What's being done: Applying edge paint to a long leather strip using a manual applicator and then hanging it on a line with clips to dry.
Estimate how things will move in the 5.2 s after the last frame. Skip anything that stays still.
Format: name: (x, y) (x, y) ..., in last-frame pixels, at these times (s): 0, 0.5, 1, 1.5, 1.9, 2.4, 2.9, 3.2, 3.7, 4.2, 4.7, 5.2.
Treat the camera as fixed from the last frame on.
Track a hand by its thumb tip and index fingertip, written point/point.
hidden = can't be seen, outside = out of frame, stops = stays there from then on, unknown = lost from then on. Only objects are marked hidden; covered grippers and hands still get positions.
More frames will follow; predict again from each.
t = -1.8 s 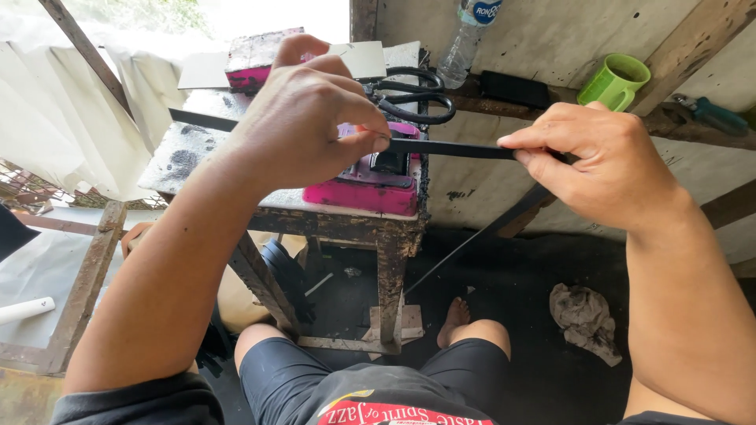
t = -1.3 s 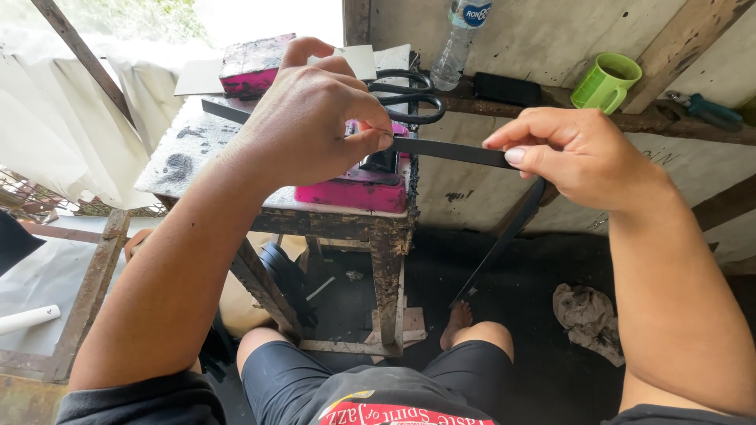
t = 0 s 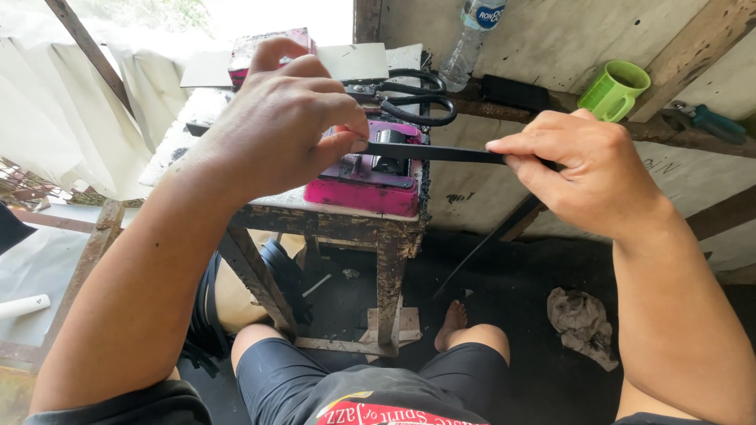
long black leather strip: (478, 156) (505, 158) (491, 155) (471, 149) (476, 147) (459, 145) (443, 151) (464, 156) (506, 159) (524, 162) (495, 153) (471, 148)
left hand: (366, 143)/(365, 139) (412, 144)/(407, 140) (414, 129)/(398, 129) (334, 127)/(340, 117) (328, 131)/(333, 128) (308, 123)/(305, 122) (294, 130)/(289, 126) (319, 133)/(312, 138) (382, 136)/(375, 143) (404, 128)/(397, 131) (400, 122)/(396, 123) (313, 131)/(308, 128)
right hand: (506, 152)/(491, 148) (541, 157)/(527, 148) (516, 148)/(493, 143) (493, 146)/(478, 141) (498, 145)/(481, 137) (482, 147)/(465, 138) (466, 155)/(447, 147) (486, 156)/(473, 154) (540, 156)/(533, 155) (567, 164)/(548, 155) (529, 155)/(511, 147) (508, 151)/(493, 143)

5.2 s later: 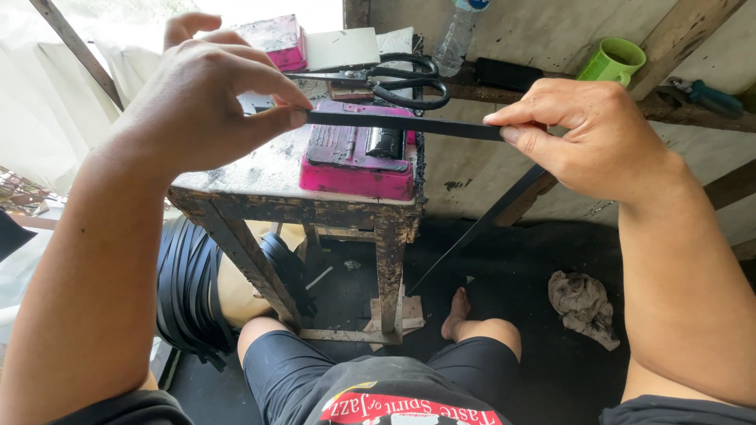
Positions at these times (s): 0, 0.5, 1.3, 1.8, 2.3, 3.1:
long black leather strip: (467, 130) (459, 133) (514, 139) (513, 137) (529, 134) (556, 97)
left hand: (308, 118)/(303, 116) (304, 125)/(296, 125) (388, 126)/(384, 127) (391, 121)/(391, 123) (422, 120)/(422, 124) (434, 116)/(440, 109)
right hand: (504, 131)/(489, 123) (496, 134)/(482, 128) (578, 142)/(570, 132) (590, 138)/(581, 132) (626, 124)/(616, 122) (650, 123)/(653, 109)

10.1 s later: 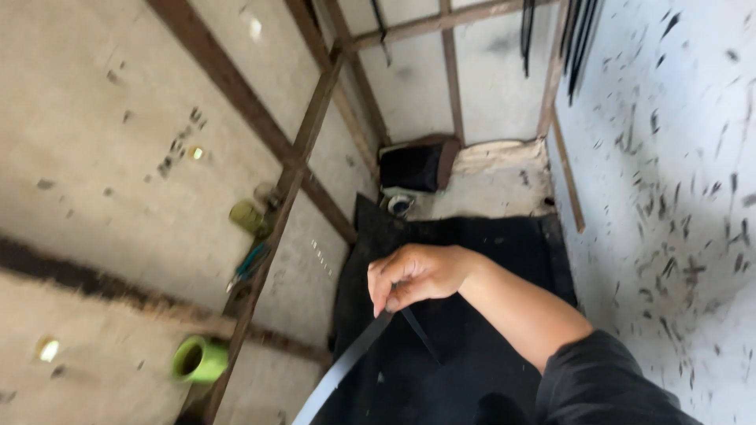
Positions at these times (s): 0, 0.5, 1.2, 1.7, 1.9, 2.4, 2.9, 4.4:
long black leather strip: (378, 325) (438, 253) (448, 175) (454, 85) (469, 56) (475, 2) outside outside
right hand: (389, 307)/(377, 311) (456, 216)/(446, 221) (468, 147)/(459, 154) (463, 79)/(457, 82) (477, 51)/(470, 53) (496, 20)/(491, 20) outside outside

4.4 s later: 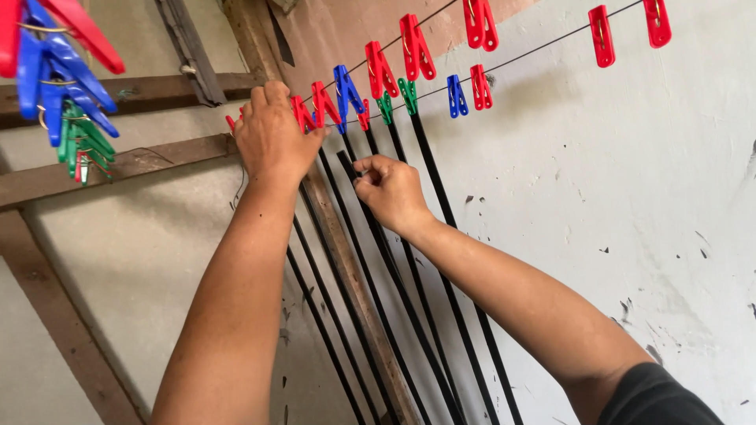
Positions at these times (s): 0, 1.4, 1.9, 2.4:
long black leather strip: (408, 307) (413, 311) (393, 310) (370, 288)
left hand: (321, 137)/(287, 98) (274, 117)/(281, 127) (275, 117)/(285, 126) (254, 141)/(273, 101)
right hand: (363, 181)/(357, 169) (341, 150)/(352, 155) (339, 152)/(345, 155) (327, 151)/(320, 144)

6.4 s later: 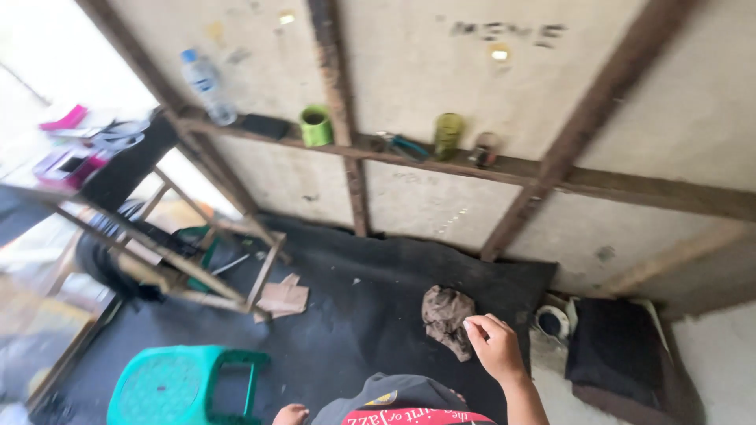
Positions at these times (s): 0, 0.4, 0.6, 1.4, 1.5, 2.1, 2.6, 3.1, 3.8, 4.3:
left hand: (311, 408)/(306, 404) (307, 413)/(305, 414) (311, 402)/(307, 405) (224, 363)/(224, 373) (222, 357)/(222, 367) (179, 325)/(167, 333) (129, 315)/(132, 320) (127, 269)/(131, 266) (95, 240)/(88, 238) (79, 241)/(82, 239)
right hand: (469, 324)/(466, 322) (403, 277)/(401, 278) (366, 254)/(365, 255) (209, 230)/(212, 231) (198, 231)/(199, 230) (173, 238)/(189, 233) (236, 259)/(235, 250) (246, 285)/(251, 283) (241, 333)/(242, 339) (207, 305)/(213, 305)

